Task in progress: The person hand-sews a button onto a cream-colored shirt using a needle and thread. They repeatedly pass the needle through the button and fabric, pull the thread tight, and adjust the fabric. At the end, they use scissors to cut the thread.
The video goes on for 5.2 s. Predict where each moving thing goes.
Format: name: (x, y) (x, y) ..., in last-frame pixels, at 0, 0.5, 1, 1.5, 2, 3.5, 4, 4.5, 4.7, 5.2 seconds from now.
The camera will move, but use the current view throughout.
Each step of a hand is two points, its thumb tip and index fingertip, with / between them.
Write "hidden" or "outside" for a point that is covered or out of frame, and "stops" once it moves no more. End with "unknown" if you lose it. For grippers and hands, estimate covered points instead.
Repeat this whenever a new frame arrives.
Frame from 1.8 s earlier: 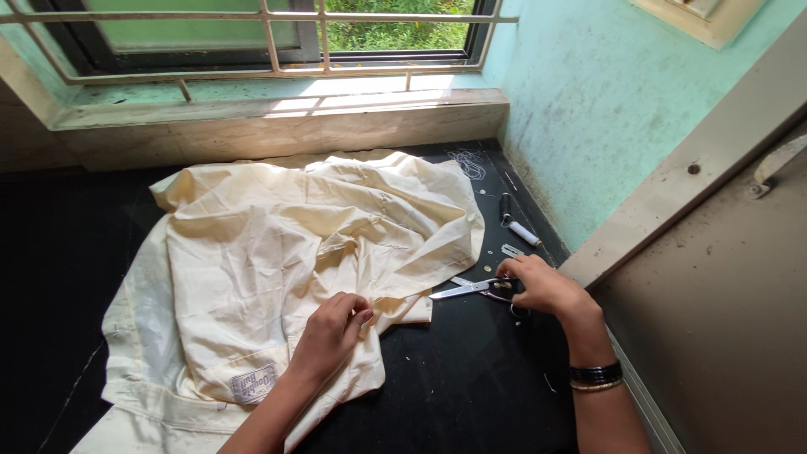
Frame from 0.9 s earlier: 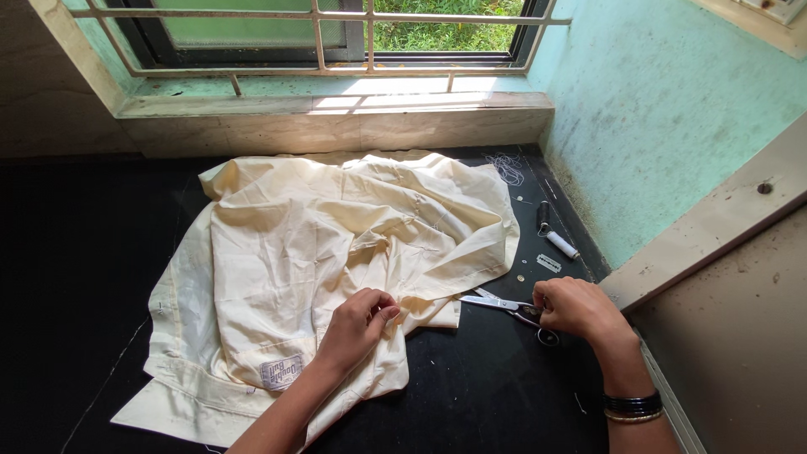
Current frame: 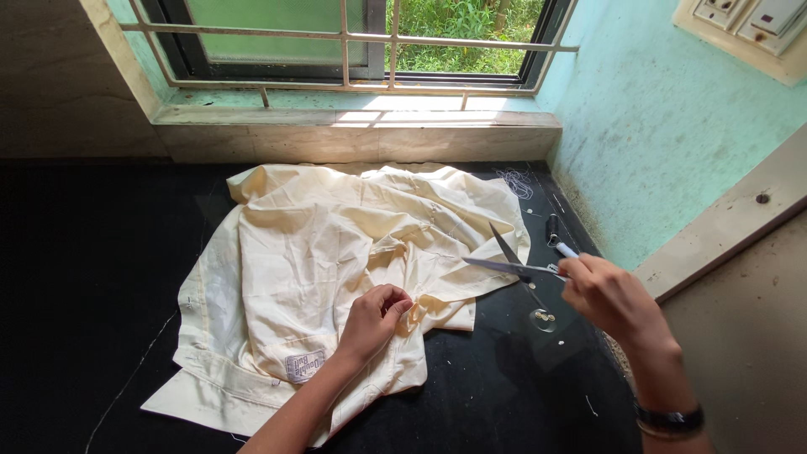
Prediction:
metal scissors: (521, 270) (416, 269) (424, 223) (384, 265) (380, 265) (463, 261) (463, 258) (432, 270) (406, 278) (424, 272)
cream-colored shirt: (345, 284) (337, 284) (340, 275) (346, 270) (345, 271) (347, 258) stops
left hand: (409, 303)/(405, 303) (408, 309)/(406, 307) (411, 304)/(405, 300) (397, 282)/(399, 279) (394, 280)/(396, 278) (430, 294)/(426, 281) (419, 288)/(412, 263) (412, 301)/(403, 298) (400, 294)/(405, 288) (397, 279)/(395, 278)
right hand: (570, 278)/(567, 268) (454, 277)/(450, 268) (444, 255)/(434, 247) (408, 277)/(401, 279) (431, 277)/(406, 279) (483, 295)/(471, 273) (480, 294)/(472, 280) (426, 295)/(437, 288) (419, 303)/(438, 293) (415, 300)/(418, 290)

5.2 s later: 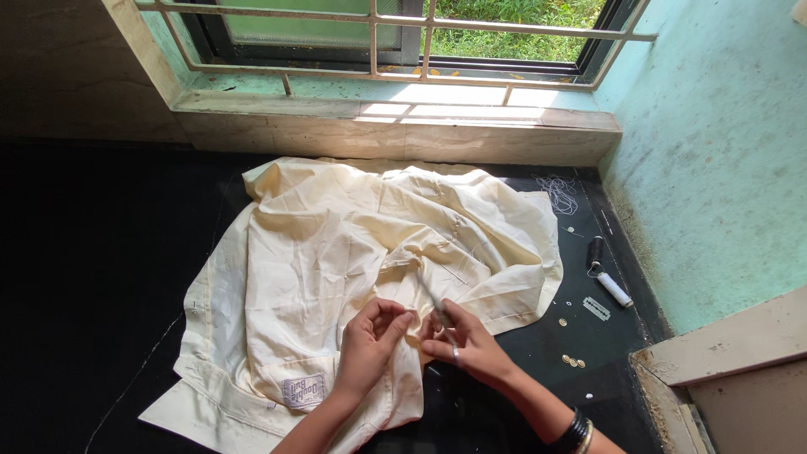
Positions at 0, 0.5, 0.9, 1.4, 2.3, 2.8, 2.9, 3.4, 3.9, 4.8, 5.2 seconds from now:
metal scissors: (439, 311) (458, 334) (461, 347) (444, 345) (431, 343) (436, 348) (436, 348) (435, 346) stops
left hand: (407, 317)/(405, 314) (389, 303)/(385, 301) (387, 307)/(381, 301) (394, 315)/(390, 312) (400, 336)/(397, 325) (400, 330)/(398, 324) (398, 333)/(396, 325) (402, 340)/(397, 326) (391, 339)/(393, 321) stops
right hand: (425, 346)/(431, 330) (483, 391)/(456, 362) (493, 399)/(464, 378) (467, 396)/(448, 377) (453, 397)/(438, 388) (466, 411)/(441, 385) (466, 410)/(442, 386) (464, 409)/(445, 387) (449, 406)/(462, 377) (448, 396)/(468, 385) (454, 393)/(471, 385)

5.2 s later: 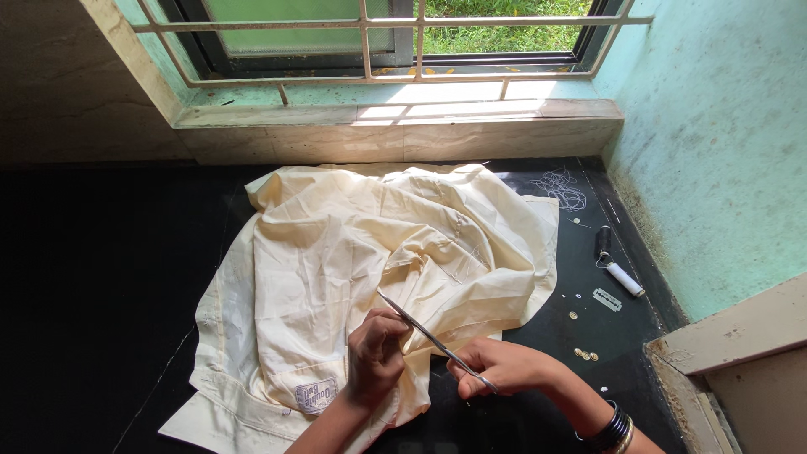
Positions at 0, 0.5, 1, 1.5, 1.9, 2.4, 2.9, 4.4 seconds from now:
metal scissors: (438, 344) (446, 342) (452, 336) (468, 343) (450, 346) (446, 344) (447, 346) (438, 344)
left hand: (396, 337)/(400, 328) (407, 335)/(405, 326) (399, 319)/(393, 318) (399, 316)/(391, 314) (405, 322)/(394, 317) (410, 324)/(402, 322) stops
right hand: (463, 393)/(481, 384) (484, 389)/(479, 379) (470, 387)/(475, 368) (509, 385)/(511, 377) (488, 393)/(487, 382) (482, 393)/(486, 381) (482, 393)/(487, 379) (469, 397)/(473, 376)

